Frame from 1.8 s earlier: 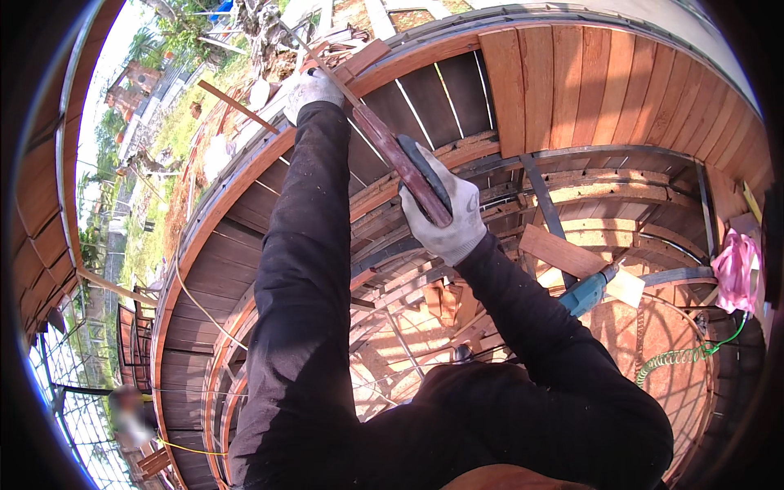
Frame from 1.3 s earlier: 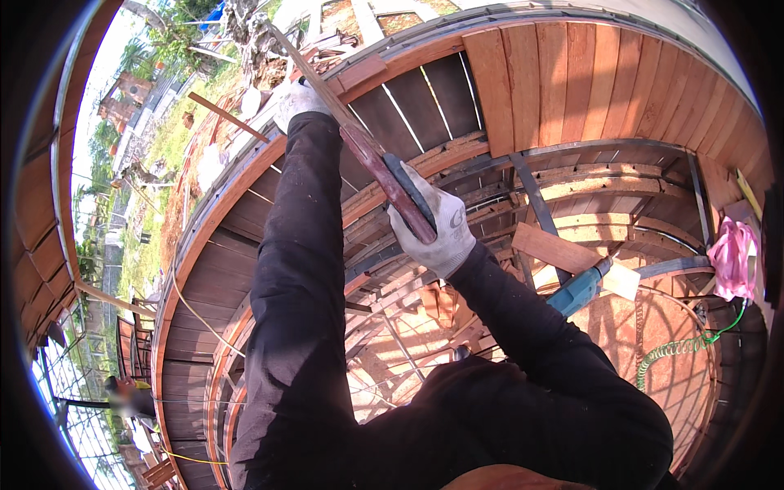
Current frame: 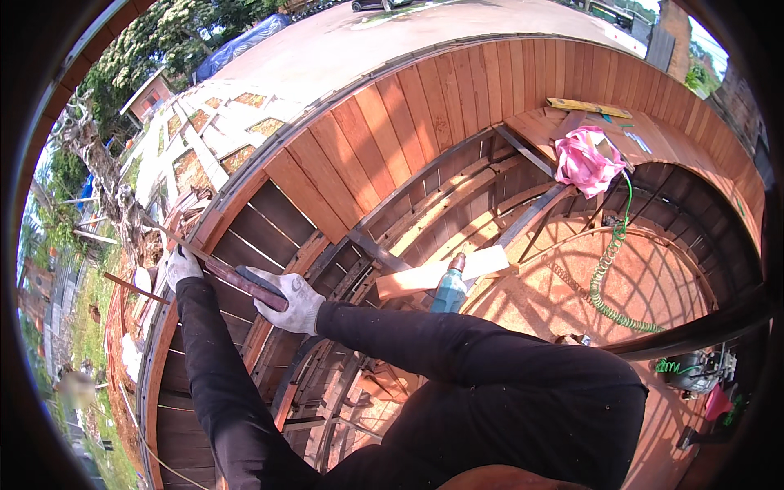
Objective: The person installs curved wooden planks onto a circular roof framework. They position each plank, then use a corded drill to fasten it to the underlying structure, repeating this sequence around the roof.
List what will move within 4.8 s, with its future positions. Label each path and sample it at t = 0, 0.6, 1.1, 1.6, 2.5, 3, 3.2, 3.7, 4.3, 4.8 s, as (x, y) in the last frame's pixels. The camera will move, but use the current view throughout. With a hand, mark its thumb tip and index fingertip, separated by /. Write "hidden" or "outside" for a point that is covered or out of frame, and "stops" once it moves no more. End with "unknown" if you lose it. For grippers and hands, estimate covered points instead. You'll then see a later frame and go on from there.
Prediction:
hand saw with reddish wooden handle: (206, 260) (227, 257) (393, 278) (415, 297) (361, 291) (275, 258) (269, 249) (268, 267) (279, 272) (281, 280)
short wooden block: (192, 239) (196, 245) (258, 301) (226, 272) (183, 227) (201, 223) stops
left hand: (184, 245)/(182, 245) (206, 254)/(184, 241) (237, 319)/(228, 298) (454, 383)/(457, 362) (202, 251)/(183, 236) (194, 235)/(185, 234) stops
right hand: (258, 305)/(247, 267) (275, 289)/(266, 254) (443, 344)/(435, 307) (457, 367)/(460, 316) (429, 348)/(419, 314) (341, 311)/(327, 263) (332, 298)/(321, 256) (335, 304)/(316, 272) (344, 309)/(323, 275) (330, 309)/(304, 275)

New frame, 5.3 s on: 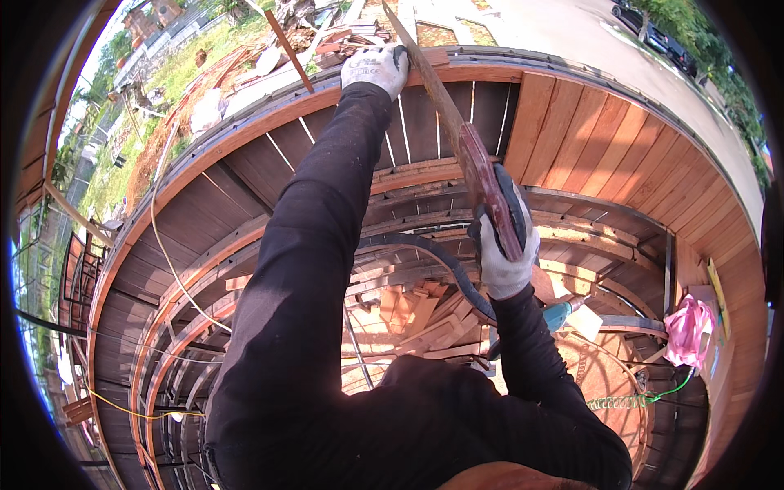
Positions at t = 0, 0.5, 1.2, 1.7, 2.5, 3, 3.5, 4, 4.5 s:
hand saw with reddish wooden handle: (463, 135) (453, 116) (451, 116) (438, 108) (518, 120) (517, 113) (514, 115) (514, 140) (522, 150)
short wooden block: (421, 58) (423, 57) (425, 58) (423, 59) (492, 68) (489, 66) (493, 65) (494, 64) (499, 64)
left hand: (404, 52)/(392, 54) (406, 52)/(396, 56) (404, 53)/(394, 56) (402, 55)/(389, 52) (478, 64)/(466, 47) (475, 82)/(464, 47) (475, 49)/(456, 46) (475, 45)/(452, 48) (477, 47)/(461, 49)
right hand: (488, 223)/(508, 182) (489, 218)/(501, 186) (474, 204)/(493, 165) (448, 190)/(472, 154) (513, 192)/(542, 165) (518, 188)/(539, 159) (508, 194)/(536, 168) (512, 234)/(539, 206) (517, 223)/(546, 195)

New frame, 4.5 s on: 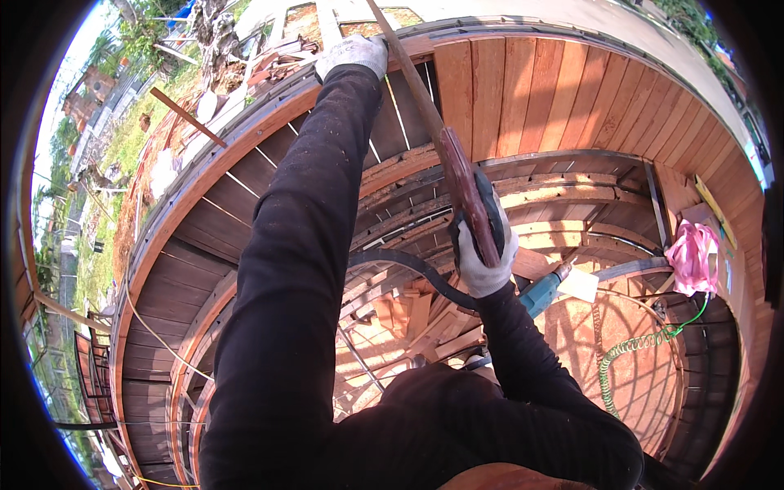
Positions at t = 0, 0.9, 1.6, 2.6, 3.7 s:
hand saw with reddish wooden handle: (445, 137) (460, 183) (429, 101) (436, 117) (448, 142)
left hand: (376, 37)/(363, 45) (376, 36)/(359, 39) (379, 34)/(359, 37) (389, 74)/(373, 43) (377, 34)/(358, 40)
right hand: (462, 220)/(486, 180) (468, 246)/(483, 196) (456, 190)/(472, 152) (448, 203)/(477, 165) (470, 231)/(489, 193)

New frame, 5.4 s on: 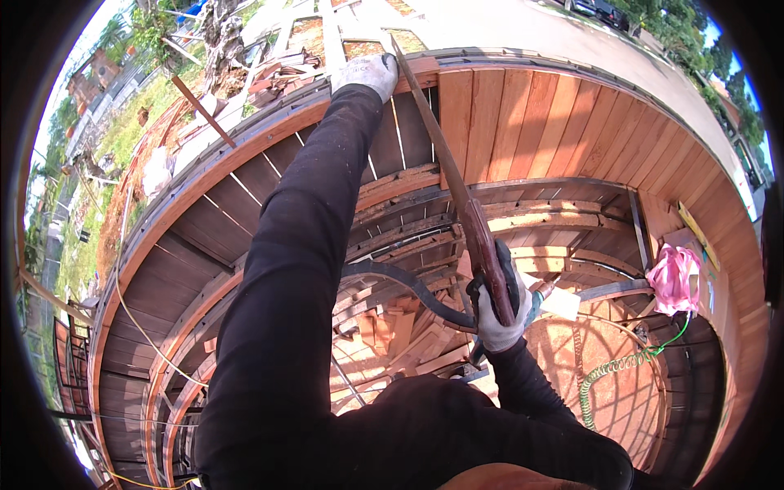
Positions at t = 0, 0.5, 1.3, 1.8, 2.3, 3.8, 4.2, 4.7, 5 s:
hand saw with reddish wooden handle: (467, 208) (461, 164) (464, 178) (448, 134) (452, 138) (542, 293) (646, 315) (642, 262) (643, 260)
short wooden block: (412, 67) (413, 63) (412, 63) (408, 57) (412, 62) (398, 59) (373, 37) (502, 254) (496, 281)
left hand: (392, 55)/(376, 61) (393, 54)/(377, 62) (392, 51)/(376, 59) (392, 49)/(378, 56) (396, 49)/(377, 49) (383, 45)/(362, 53) (365, 39)/(365, 40) (495, 276)/(500, 255) (481, 325)/(480, 295)
right hand: (477, 265)/(494, 224) (474, 234)/(493, 199) (479, 244)/(491, 205) (472, 233)/(492, 201) (471, 227)/(488, 190) (545, 383)/(558, 356) (611, 358)/(636, 343) (614, 297)/(622, 273) (614, 302)/(623, 272)

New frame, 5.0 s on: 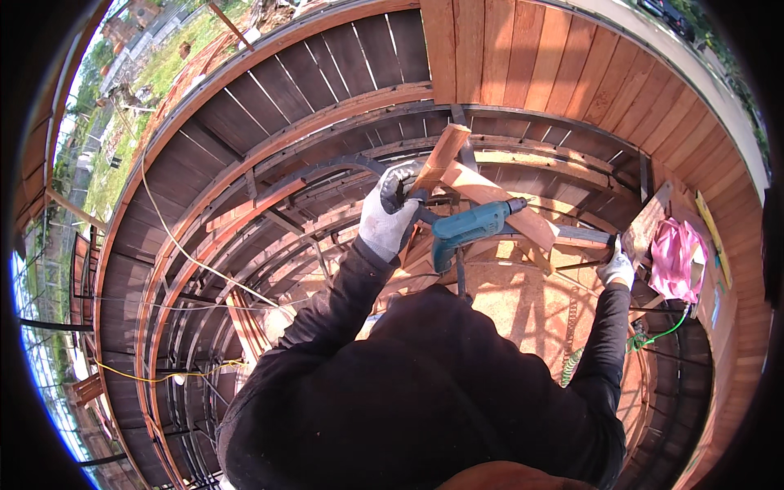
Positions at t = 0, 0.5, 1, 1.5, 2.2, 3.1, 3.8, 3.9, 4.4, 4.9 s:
hand saw with reddish wooden handle: (643, 227) (629, 238) (629, 238) (641, 227) (649, 229) (407, 58) (382, 67) (378, 40) (370, 23) (380, 54)
short wooden block: (439, 159) (428, 200) (406, 234) (402, 149) outside (382, 0) stops
left hand: (420, 200)/(422, 171) (399, 226)/(403, 197) (378, 240)/(395, 231) (389, 168)/(393, 162) (355, 7)/outside outside stops
right hand: (605, 264)/(621, 235) (495, 242)/(504, 214) (438, 249)/(431, 241) (594, 273)/(622, 250) (633, 250)/(647, 253) (427, 144)/(440, 124) (397, 138)/(408, 116) (403, 119)/(413, 103) (396, 108)/(403, 92) (400, 129)/(409, 111)

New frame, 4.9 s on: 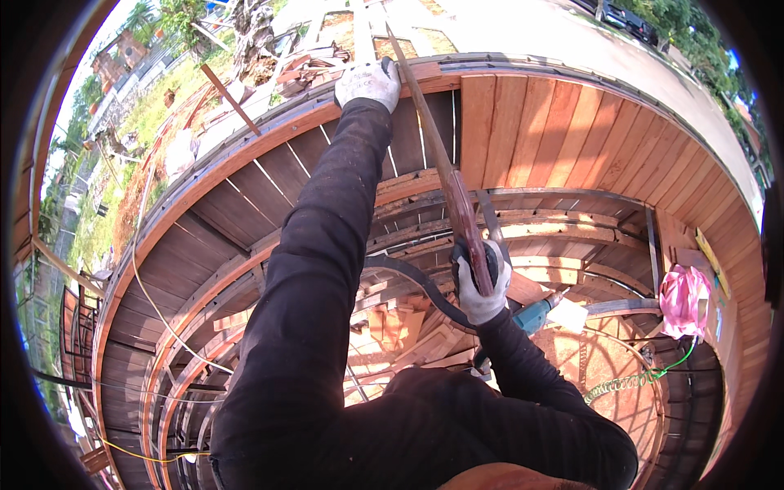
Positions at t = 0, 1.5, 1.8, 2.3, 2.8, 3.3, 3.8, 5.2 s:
hand saw with reddish wooden handle: (452, 179) (583, 287) (664, 305) (659, 281) (651, 307) stops
short wooden block: (414, 72) (397, 66) (366, 51) (475, 235) (419, 315) (424, 355) (422, 304) (429, 287)
left hand: (391, 61)/(382, 68) (376, 57)/(357, 63) (350, 54)/(342, 51) (463, 251)/(473, 240) (419, 342)/(413, 336) (410, 358)/(419, 338) (411, 296)/(419, 294) (428, 278)/(433, 278)
right hand: (460, 256)/(470, 237) (562, 367)/(568, 352) (630, 342)/(643, 332) (632, 324)/(638, 313) (587, 344)/(597, 331) (451, 355)/(446, 340) (437, 334)/(435, 332) (446, 311)/(460, 296)

